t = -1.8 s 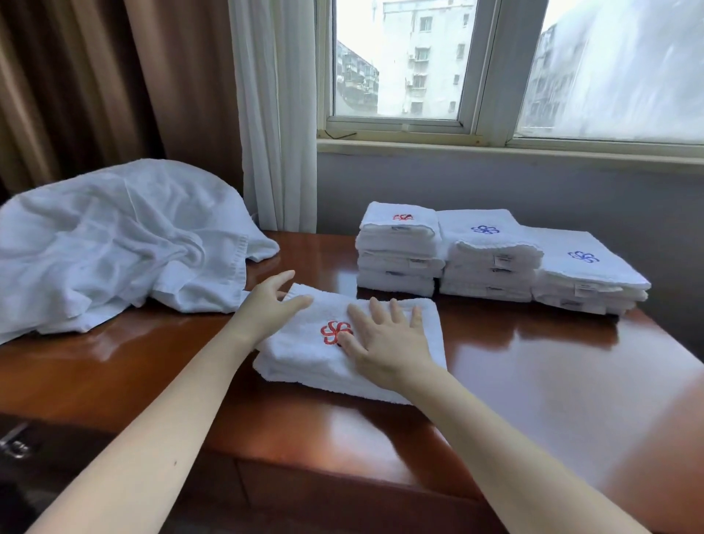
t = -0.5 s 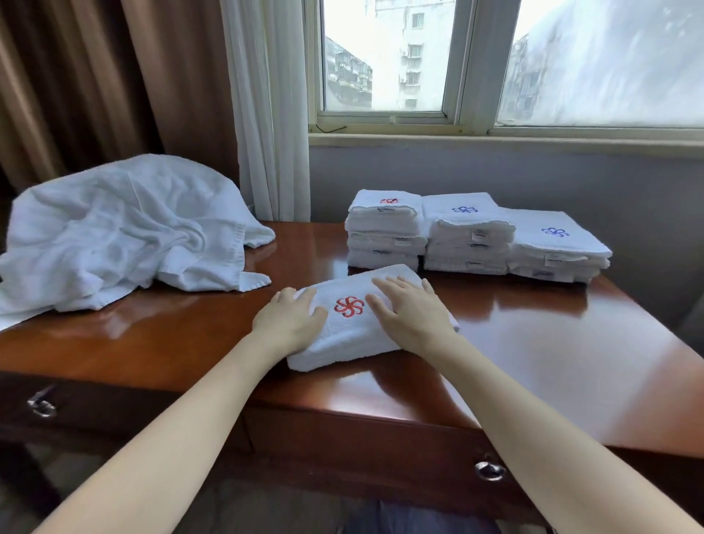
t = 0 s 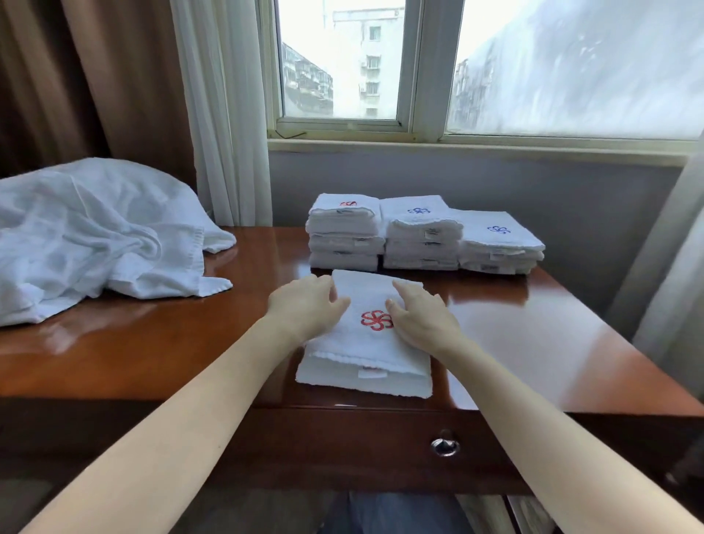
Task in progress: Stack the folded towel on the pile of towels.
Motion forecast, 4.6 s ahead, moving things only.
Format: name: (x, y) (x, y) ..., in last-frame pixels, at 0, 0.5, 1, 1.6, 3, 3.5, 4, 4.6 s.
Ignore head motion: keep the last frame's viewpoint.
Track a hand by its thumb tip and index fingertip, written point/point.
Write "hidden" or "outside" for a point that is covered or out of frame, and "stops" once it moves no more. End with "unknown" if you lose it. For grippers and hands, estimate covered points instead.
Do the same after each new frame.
white towel with red flower logo: (366, 333) (367, 331) (384, 344) (409, 290) (498, 211) (482, 225) (493, 216) (493, 216)
left hand: (347, 289)/(332, 296) (349, 320)/(347, 290) (339, 344)/(355, 305) (361, 310)/(378, 245) (467, 203)/(473, 171) (486, 226)/(476, 219) (439, 225)/(433, 205) (216, 263)/(215, 242)
right hand: (391, 298)/(394, 280) (397, 312)/(412, 303) (430, 343)/(418, 304) (471, 326)/(461, 249) (540, 207)/(534, 175) (522, 225)/(518, 210) (471, 210)/(462, 193) (270, 248)/(256, 227)

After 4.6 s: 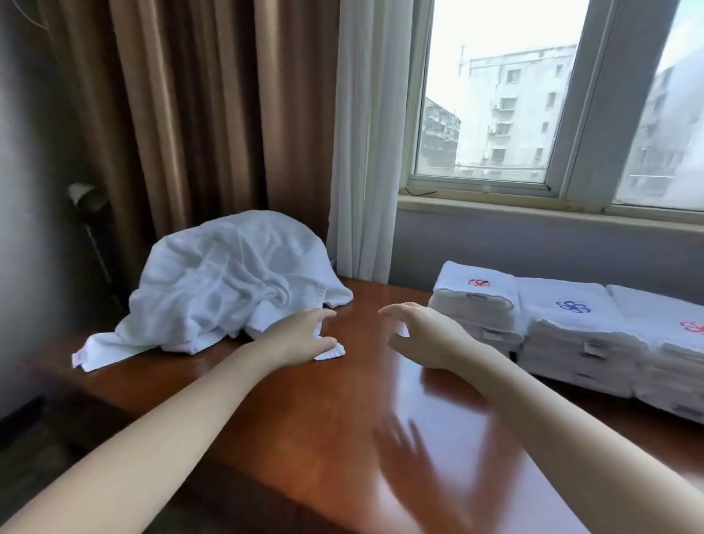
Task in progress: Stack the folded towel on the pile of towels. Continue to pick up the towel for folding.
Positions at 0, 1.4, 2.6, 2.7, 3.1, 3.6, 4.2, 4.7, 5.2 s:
white towel with red flower logo: (242, 288) (248, 300) (391, 428) (402, 433) (426, 454) (410, 440) (440, 445) (437, 446) (440, 450)
left hand: (334, 338)/(336, 312) (324, 308)/(329, 312) (561, 428)/(577, 431) (581, 432)/(598, 436) (498, 395)/(502, 388) (430, 376)/(436, 357) (435, 344)/(434, 333) (448, 384)/(428, 372) (450, 361)/(443, 358)
right hand: (390, 334)/(378, 306) (335, 297)/(316, 311) outside/(675, 426) outside (545, 415)/(536, 400) (529, 430)/(517, 418) (611, 440)/(611, 437) (640, 425)/(634, 418) (629, 454)/(620, 464)

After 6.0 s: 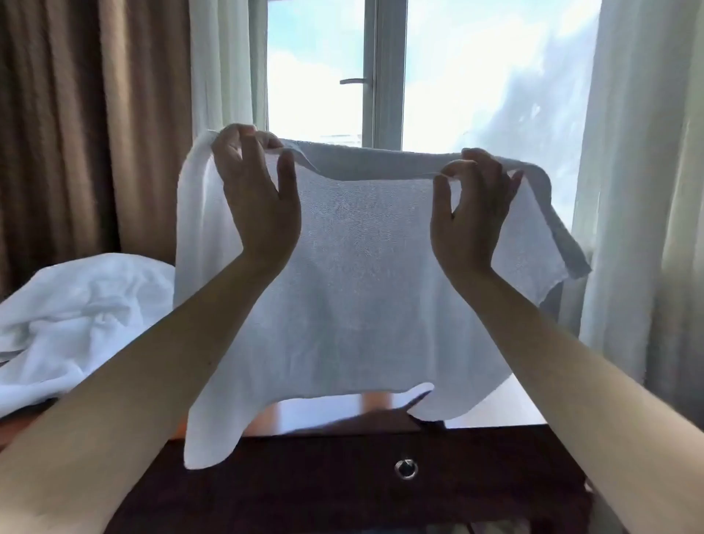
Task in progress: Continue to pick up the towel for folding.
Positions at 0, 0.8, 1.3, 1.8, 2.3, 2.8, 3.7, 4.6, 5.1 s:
white towel with red flower logo: (363, 281) (359, 396) (358, 403) (356, 402) (348, 403) (346, 412) (380, 410) (391, 400) (392, 407)
left hand: (284, 143)/(263, 136) (309, 301)/(307, 299) (311, 321)/(309, 321) (302, 311)/(301, 312) (292, 330)/(288, 345) (378, 353)/(378, 357) (458, 355)/(466, 346) (479, 332)/(473, 337) (469, 327)/(472, 322)
right hand: (443, 170)/(445, 171) (405, 316)/(403, 304) (406, 336)/(400, 321) (415, 312)/(415, 312) (412, 325)/(434, 337) (461, 347)/(457, 354) (494, 357)/(515, 355) (488, 337)/(463, 332) (511, 334)/(504, 331)

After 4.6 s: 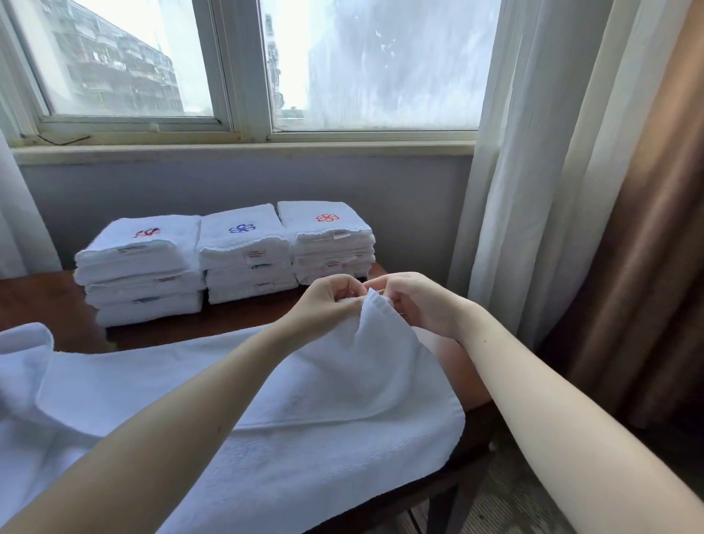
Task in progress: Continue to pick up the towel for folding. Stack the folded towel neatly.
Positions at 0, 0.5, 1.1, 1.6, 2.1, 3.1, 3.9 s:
white towel with red flower logo: (253, 429) (265, 415) (257, 423) (254, 428) (269, 413) (269, 420) (253, 427)
left hand: (375, 298)/(367, 304) (363, 284)/(367, 277) (347, 325)/(345, 322) (348, 322)/(342, 323) (340, 295)/(335, 299) (321, 327)/(326, 306) (252, 317)/(259, 319)
right hand: (387, 303)/(355, 296) (416, 284)/(407, 281) (401, 324)/(400, 296) (397, 299)/(392, 286) (396, 300)/(398, 285) (345, 318)/(348, 297) (282, 310)/(275, 296)

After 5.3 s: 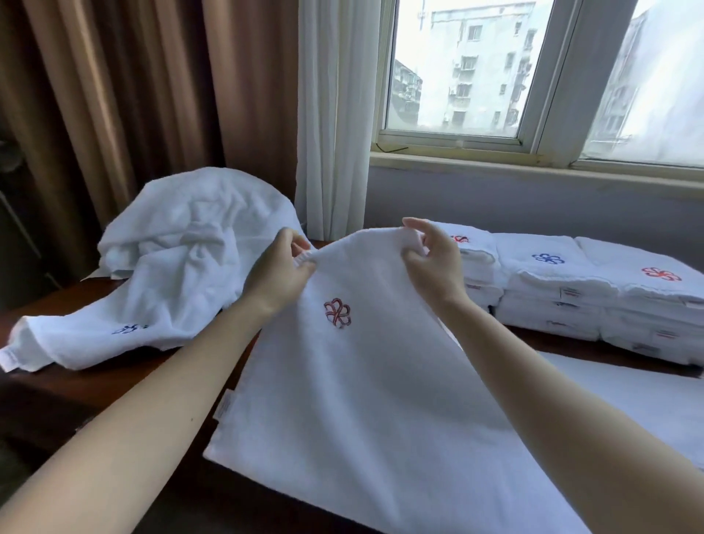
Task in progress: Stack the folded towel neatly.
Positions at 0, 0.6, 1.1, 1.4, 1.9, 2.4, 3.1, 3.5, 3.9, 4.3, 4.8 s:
white towel with red flower logo: (440, 396) (438, 417) (425, 418) (414, 417) (413, 418) (427, 420) (445, 430) (449, 437) (482, 448) (491, 473) (535, 479)
left hand: (315, 253)/(305, 244) (294, 276)/(294, 280) (287, 313)/(288, 327) (256, 350)/(263, 345) (283, 314)/(264, 320) (289, 283)/(280, 292) (334, 333)/(329, 307) (321, 353)/(314, 326) (305, 431)/(315, 395) (273, 503)/(290, 460) (261, 428)/(270, 418)
right hand: (411, 252)/(401, 221) (353, 305)/(342, 278) (337, 319)/(317, 318) (311, 322)/(289, 304) (337, 316)/(322, 293) (369, 329)/(357, 307) (361, 338)/(371, 315) (382, 362)/(391, 338) (365, 422)/(364, 386) (339, 511)/(329, 466) (393, 465)/(378, 447)

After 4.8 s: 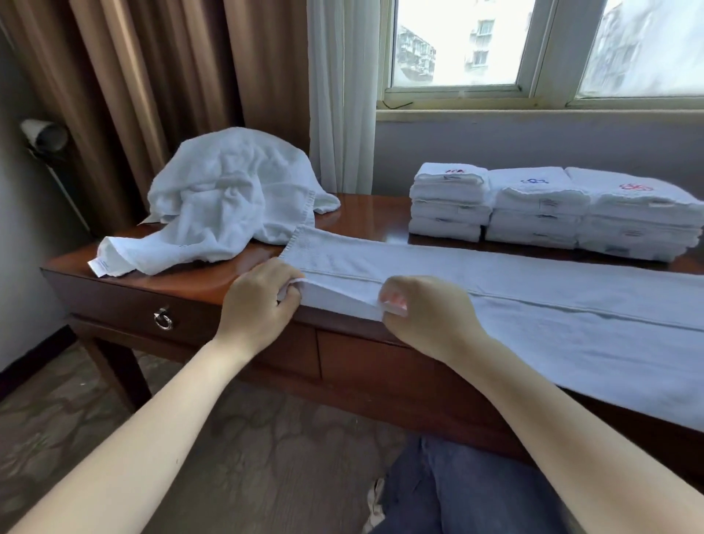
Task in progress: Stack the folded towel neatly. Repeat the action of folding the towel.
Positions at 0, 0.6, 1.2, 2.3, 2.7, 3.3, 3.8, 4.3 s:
white towel with red flower logo: (495, 308) (469, 280) (436, 283) (450, 274) (460, 277) (470, 279) (465, 281) (466, 284)
left hand: (293, 285)/(299, 283) (322, 221)/(334, 222) (334, 241)/(346, 243) (499, 265)/(511, 247) (568, 265)/(576, 265) (565, 258)/(565, 261) (570, 269)/(589, 266) (596, 294)/(589, 267)
right hand: (391, 309)/(380, 301) (432, 222)/(424, 230) (426, 244)/(417, 244) (550, 276)/(539, 266) (673, 301)/(650, 281) outside/(702, 258) (604, 278)/(600, 266) (672, 290)/(695, 284)

